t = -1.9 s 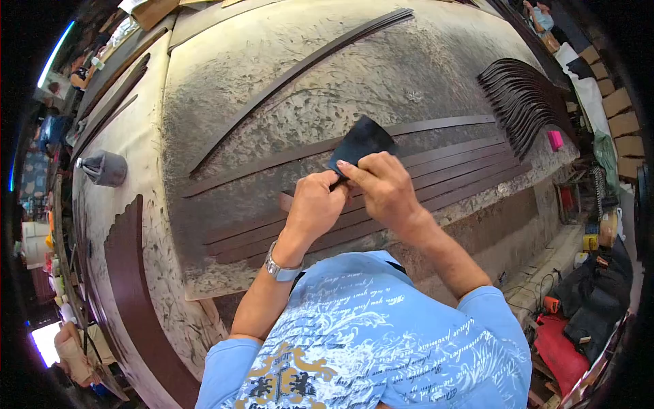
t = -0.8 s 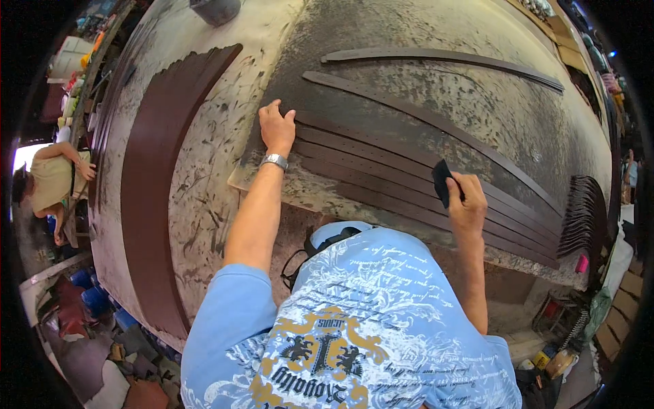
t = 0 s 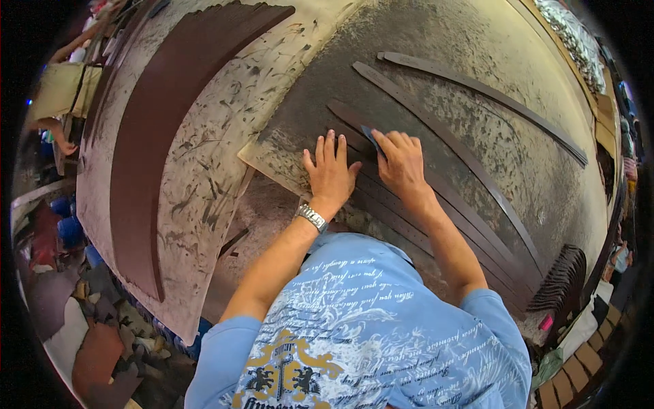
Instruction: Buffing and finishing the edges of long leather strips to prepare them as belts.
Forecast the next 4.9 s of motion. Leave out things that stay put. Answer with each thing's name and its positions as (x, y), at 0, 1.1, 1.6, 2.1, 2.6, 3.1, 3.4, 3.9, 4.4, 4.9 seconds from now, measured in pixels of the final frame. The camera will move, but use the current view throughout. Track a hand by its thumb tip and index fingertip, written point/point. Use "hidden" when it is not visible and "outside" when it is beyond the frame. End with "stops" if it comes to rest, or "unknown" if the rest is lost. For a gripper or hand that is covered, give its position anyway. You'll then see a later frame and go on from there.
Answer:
dark blue-black buffing cloth: (371, 137) (339, 126) (341, 130) (339, 130) (345, 139) (336, 128) (336, 134) (337, 126) (351, 133) (341, 141)
left hand: (355, 164)/(341, 136) (366, 167)/(342, 138) (359, 169)/(339, 138) (364, 197)/(358, 175) (391, 202)/(380, 171) stops
right hand: (380, 154)/(375, 134) (348, 133)/(347, 126) (349, 144)/(347, 131) (352, 137)/(340, 126) (349, 152)/(338, 132) (349, 139)/(332, 122) (349, 147)/(333, 127) (349, 135)/(331, 119) (364, 136)/(344, 122) (349, 149)/(333, 133)

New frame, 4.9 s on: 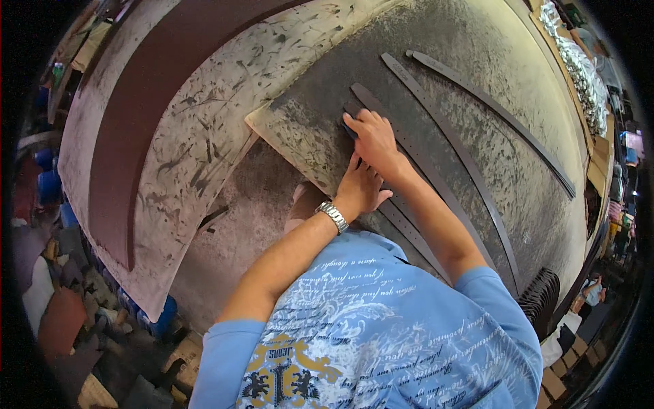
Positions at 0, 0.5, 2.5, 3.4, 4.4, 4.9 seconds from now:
dark blue-black buffing cloth: (350, 127) (349, 138) (346, 125) (444, 246) (425, 272) (420, 284)
left hand: (388, 195)/(385, 160) (388, 195)/(383, 162) (385, 206)/(387, 181) (336, 129)/(336, 104) (347, 186)/(362, 182) (399, 184)/(417, 174)
right hand: (357, 136)/(344, 117) (356, 146)/(339, 128) (352, 141)/(337, 127) (441, 245)/(451, 236) (411, 267)/(423, 265) (415, 281)/(427, 279)

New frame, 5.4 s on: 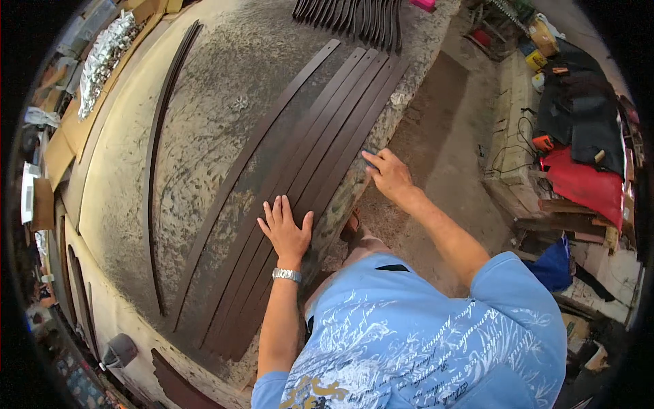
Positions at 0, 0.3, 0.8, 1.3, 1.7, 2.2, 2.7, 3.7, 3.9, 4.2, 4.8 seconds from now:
dark blue-black buffing cloth: (371, 162) (308, 193) (355, 140) (379, 123) (379, 111) (373, 93) (366, 87) (368, 82) (368, 85) (373, 82) (379, 79)
left hand: (306, 211)/(281, 196) (286, 200)/(264, 187) (288, 195)/(269, 184) (375, 135)/(377, 120) (384, 125)/(382, 126) (352, 159)/(331, 133) unknown
right hand: (366, 170)/(360, 156) (325, 187)/(309, 182) (364, 144)/(352, 132) (381, 107)/(370, 109) (376, 110)/(378, 102) (368, 99)/(369, 91) (366, 99)/(363, 89) (368, 93)/(366, 82) (371, 93)/(367, 82) (374, 94)/(369, 83) (387, 87)/(378, 80)

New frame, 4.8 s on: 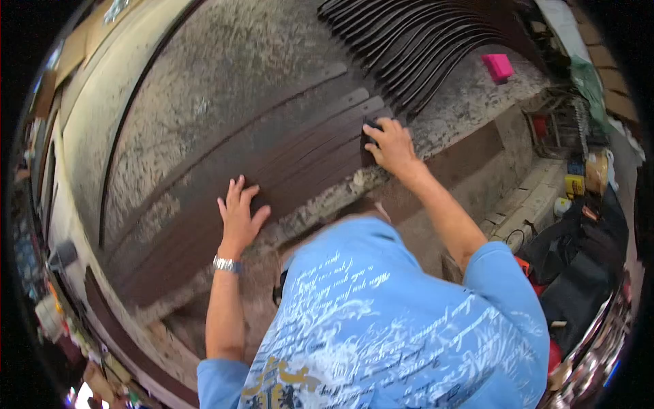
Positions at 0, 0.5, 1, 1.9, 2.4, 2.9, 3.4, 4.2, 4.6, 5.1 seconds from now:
dark blue-black buffing cloth: (370, 133) (386, 167) (388, 166) (355, 144) (327, 158) (357, 129) (358, 123) (347, 137) (340, 140) (373, 129)
left hand: (266, 211)/(255, 187) (369, 166)/(358, 143) (374, 165)/(362, 152) (327, 167)/(287, 165) (326, 177)/(287, 173) (326, 168)/(293, 159) (322, 159)/(290, 154) (326, 163)/(293, 158) unknown
right hand: (373, 146)/(368, 134) (377, 153)/(372, 150) (382, 166)/(376, 158) (368, 146)/(353, 147) (344, 163)/(332, 162) (369, 136)/(352, 132) (375, 125)/(357, 127) (359, 136)/(344, 138) (354, 141)/(339, 142) (388, 127)/(370, 129)

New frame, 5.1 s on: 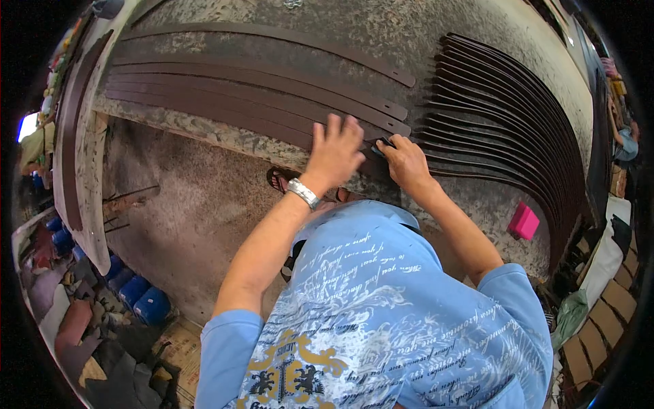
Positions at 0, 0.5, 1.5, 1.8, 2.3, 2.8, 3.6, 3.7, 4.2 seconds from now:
dark blue-black buffing cloth: (381, 146) (362, 135) (344, 126) (380, 152) (380, 176) (315, 129) (350, 162) (346, 160) (347, 156)
left hand: (356, 156)/(354, 128) (322, 138)/(301, 111) (320, 136)/(299, 110) (313, 135)/(299, 108) (287, 100)/(294, 75) (265, 109)/(279, 85) (269, 124)/(290, 103) unknown
right hand: (393, 158)/(379, 143) (369, 141)/(355, 128) (355, 139)/(341, 124) (383, 168)/(373, 150) (373, 182)/(379, 169) (317, 142)/(325, 126) (346, 173)/(354, 164) (342, 170)/(351, 161) (337, 162)/(350, 154)

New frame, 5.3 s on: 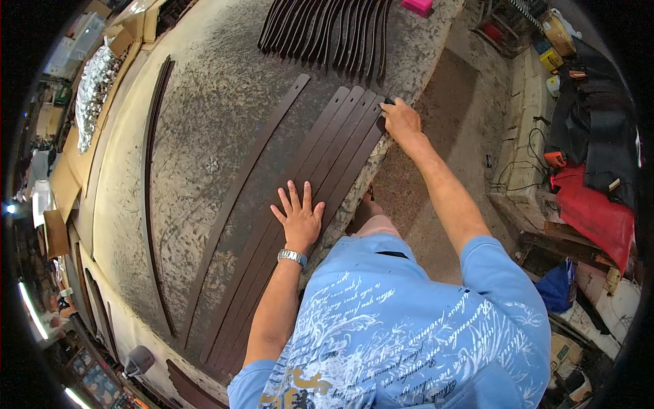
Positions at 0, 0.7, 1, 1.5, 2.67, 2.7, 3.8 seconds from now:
dark blue-black buffing cloth: (387, 104) (344, 163) (379, 120) (373, 117) (279, 248) (282, 232) (265, 266)
right hand: (384, 119)/(381, 113) (354, 162)/(350, 157) (378, 129)/(376, 123) (374, 128)/(365, 119) (290, 250)/(274, 253) (297, 234)/(281, 236) (274, 258)/(265, 265)

